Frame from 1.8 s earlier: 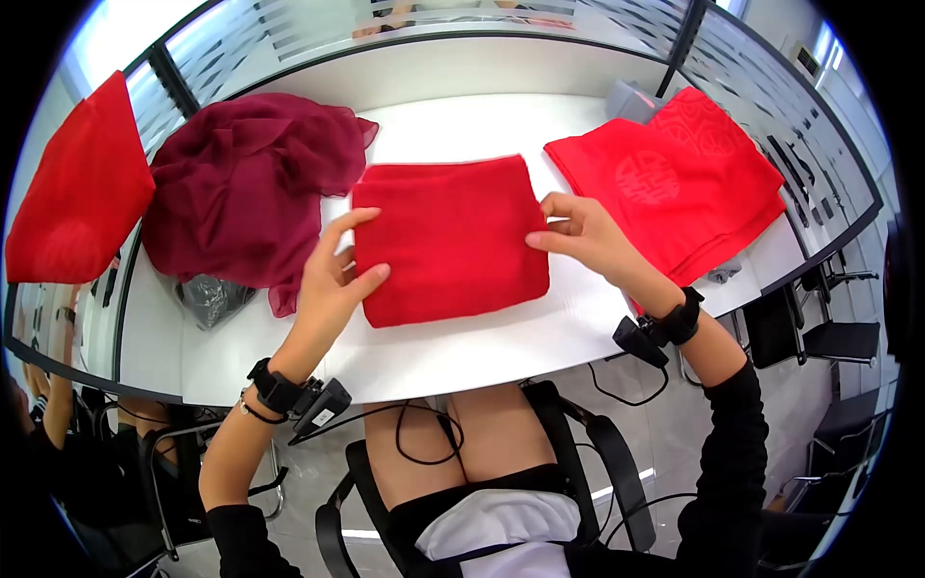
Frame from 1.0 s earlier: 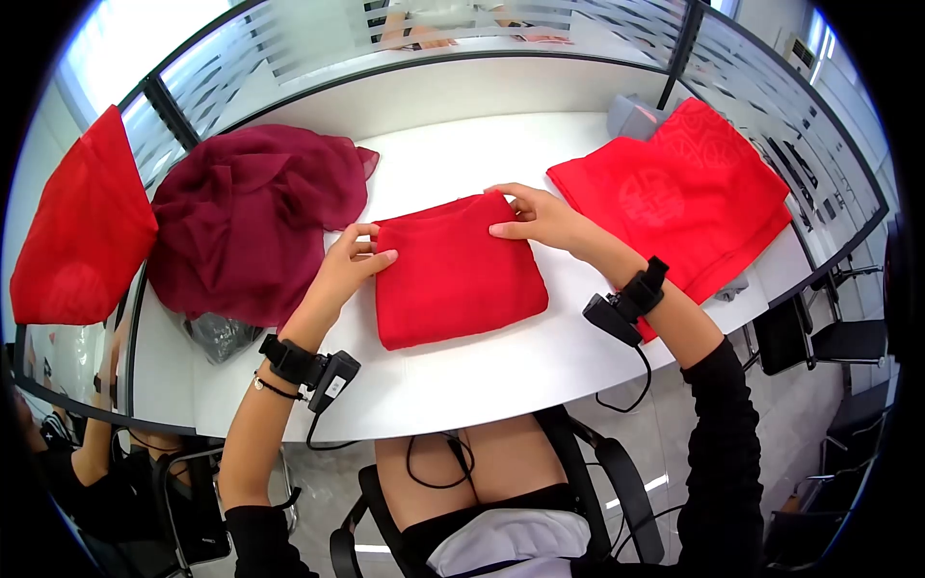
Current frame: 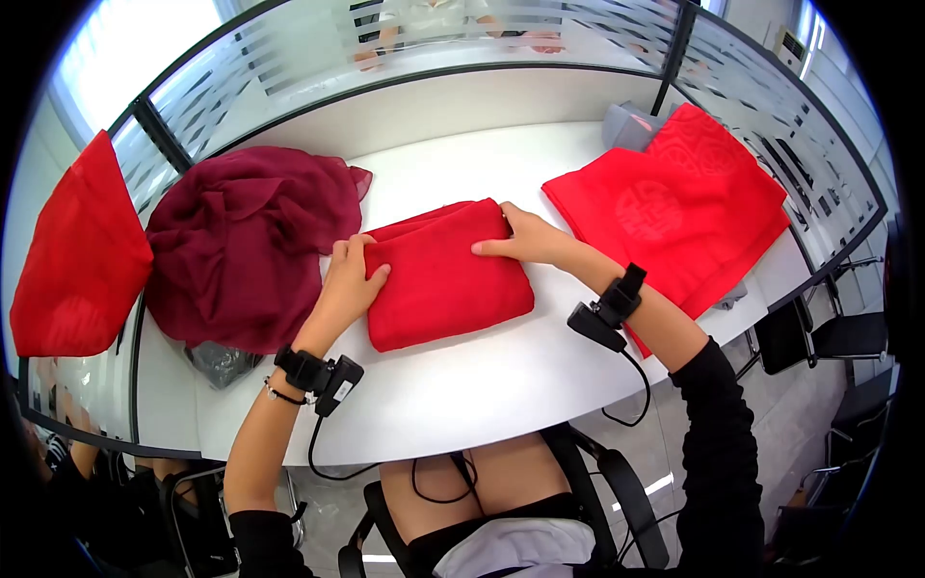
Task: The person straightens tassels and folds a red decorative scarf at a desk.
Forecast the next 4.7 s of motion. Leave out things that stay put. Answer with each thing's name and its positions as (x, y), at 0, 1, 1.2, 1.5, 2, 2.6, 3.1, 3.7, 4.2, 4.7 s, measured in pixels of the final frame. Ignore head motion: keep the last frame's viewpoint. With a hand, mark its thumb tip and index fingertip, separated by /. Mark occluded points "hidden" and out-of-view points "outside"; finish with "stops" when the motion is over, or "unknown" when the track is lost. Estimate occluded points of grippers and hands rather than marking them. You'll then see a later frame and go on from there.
folded plain red scarf: (445, 276) (99, 502) (81, 501) hidden hidden hidden hidden hidden hidden hidden
red scarf with medallion pattern: (81, 260) (81, 260) (81, 260) (81, 260) (81, 260) (109, 233) (235, 192) (468, 209) (458, 216) (444, 205)
right hand: (473, 250)/(497, 219) (431, 356)/(428, 352) (445, 363)/(439, 363) (445, 363)/(439, 364) (451, 367)/(448, 371) (453, 363)/(449, 370) (442, 345)/(428, 345) (508, 241)/(509, 215) (484, 229)/(493, 191) (489, 239)/(494, 214)

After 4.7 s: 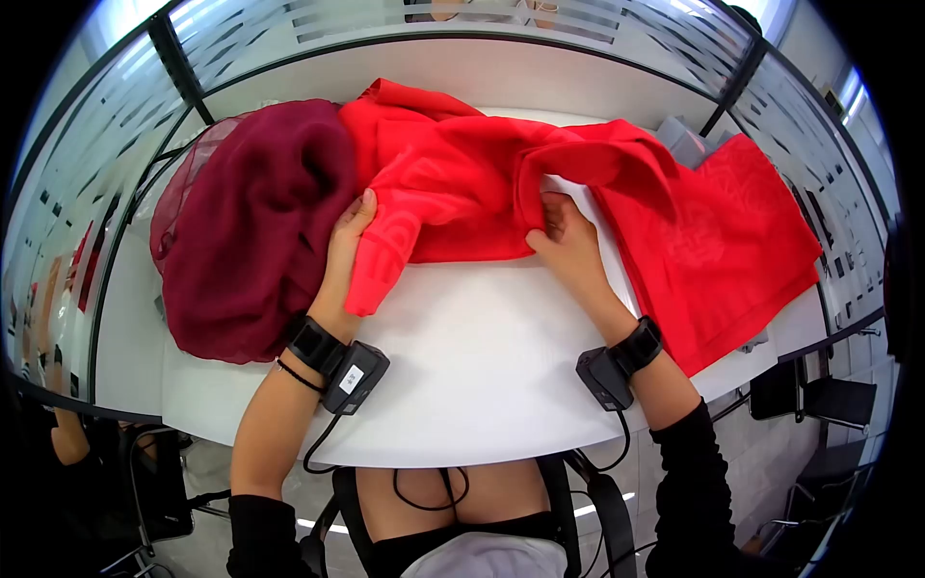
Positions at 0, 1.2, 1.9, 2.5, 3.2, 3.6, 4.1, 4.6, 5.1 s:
red scarf with medallion pattern: (484, 181) (512, 196) (504, 211) (494, 220) (502, 217) (505, 183) (489, 187) (482, 215) (507, 210)
left hand: (369, 185)/(397, 193) (473, 281)/(473, 259) (450, 261)/(451, 257) (313, 180)/(328, 187) (438, 259)/(439, 254) (308, 177)/(333, 163) (242, 246)/(212, 212) (317, 231)/(305, 194) (330, 255)/(337, 227)
right hand: (529, 230)/(537, 202) (517, 268)/(510, 240) (509, 275)/(507, 246) (581, 215)/(565, 197) (514, 298)/(513, 236) (654, 186)/(650, 165) (733, 197)/(724, 173) (602, 206)/(653, 137) (641, 188)/(654, 177)

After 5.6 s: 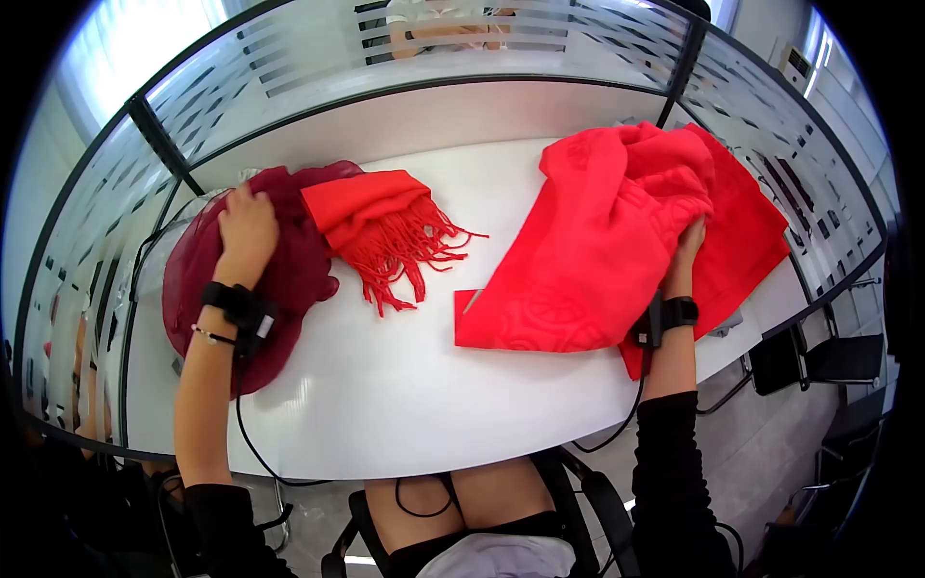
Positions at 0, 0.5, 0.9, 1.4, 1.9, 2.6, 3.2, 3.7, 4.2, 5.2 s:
red scarf with medallion pattern: (600, 238) (593, 245) (584, 245) (572, 251) (546, 250) (443, 249) (420, 251) (441, 312) (437, 133) (440, 297)
red tasseled scarf: (382, 228) (372, 220) (217, 159) (197, 210) stops
sheer maroon scarf: (249, 267) (272, 248) (237, 360) stops
left hand: (263, 219)/(258, 205) (361, 239)/(381, 223) (208, 170)/(212, 164) (219, 207)/(223, 184) (461, 397)/(479, 322) (193, 286)/(185, 258) (127, 255)/(138, 243) (110, 262)/(118, 258) (69, 95)/(77, 80) (169, 309)/(175, 289)
right hand: (705, 205)/(686, 199) (697, 199)/(685, 193) (695, 199)/(684, 191) (676, 192)/(672, 183) (616, 197)/(636, 164) (599, 227)/(610, 188) (704, 190)/(690, 188) (751, 239)/(745, 211) (771, 23)/(751, 15) (710, 229)/(698, 221)

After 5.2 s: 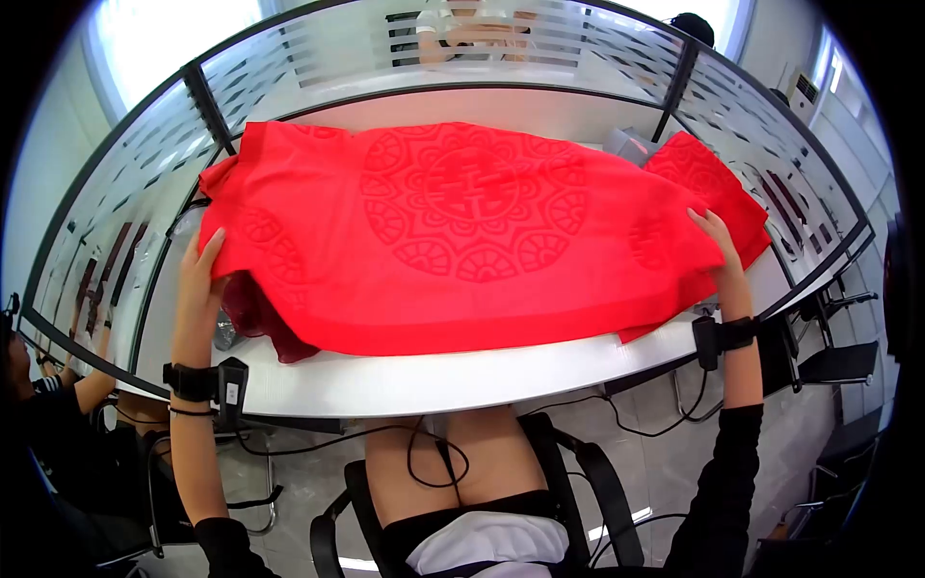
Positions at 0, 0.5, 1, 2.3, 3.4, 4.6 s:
red scarf with medallion pattern: (462, 234) (474, 214) (467, 223) (459, 234) (458, 236) (451, 238)
left hand: (221, 230)/(225, 219) (478, 251)/(462, 228) (480, 284)/(468, 266) (470, 272)/(470, 270) (483, 281)/(472, 276) (483, 289)/(471, 276)
right hand: (689, 210)/(679, 205) (492, 221)/(484, 226) (496, 285)/(476, 255) (485, 272)/(485, 258) (491, 272)/(493, 261) (493, 264)/(496, 250)

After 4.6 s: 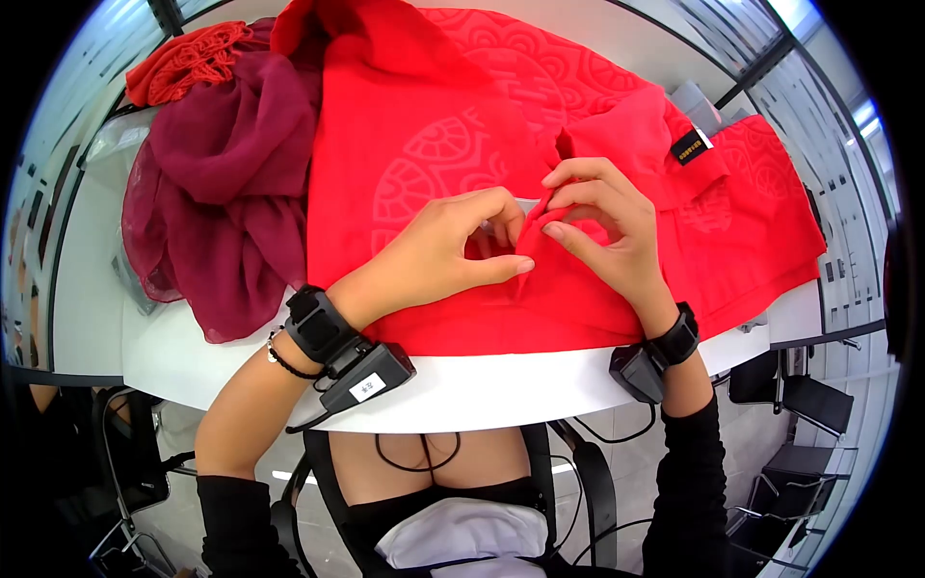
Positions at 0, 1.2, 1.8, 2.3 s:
left hand: (525, 266)/(508, 239) (527, 273)/(517, 229) (532, 270)/(531, 202) (526, 269)/(516, 231)
right hand: (548, 227)/(559, 208) (563, 208)/(570, 199) (558, 206)/(560, 194) (539, 240)/(547, 213)

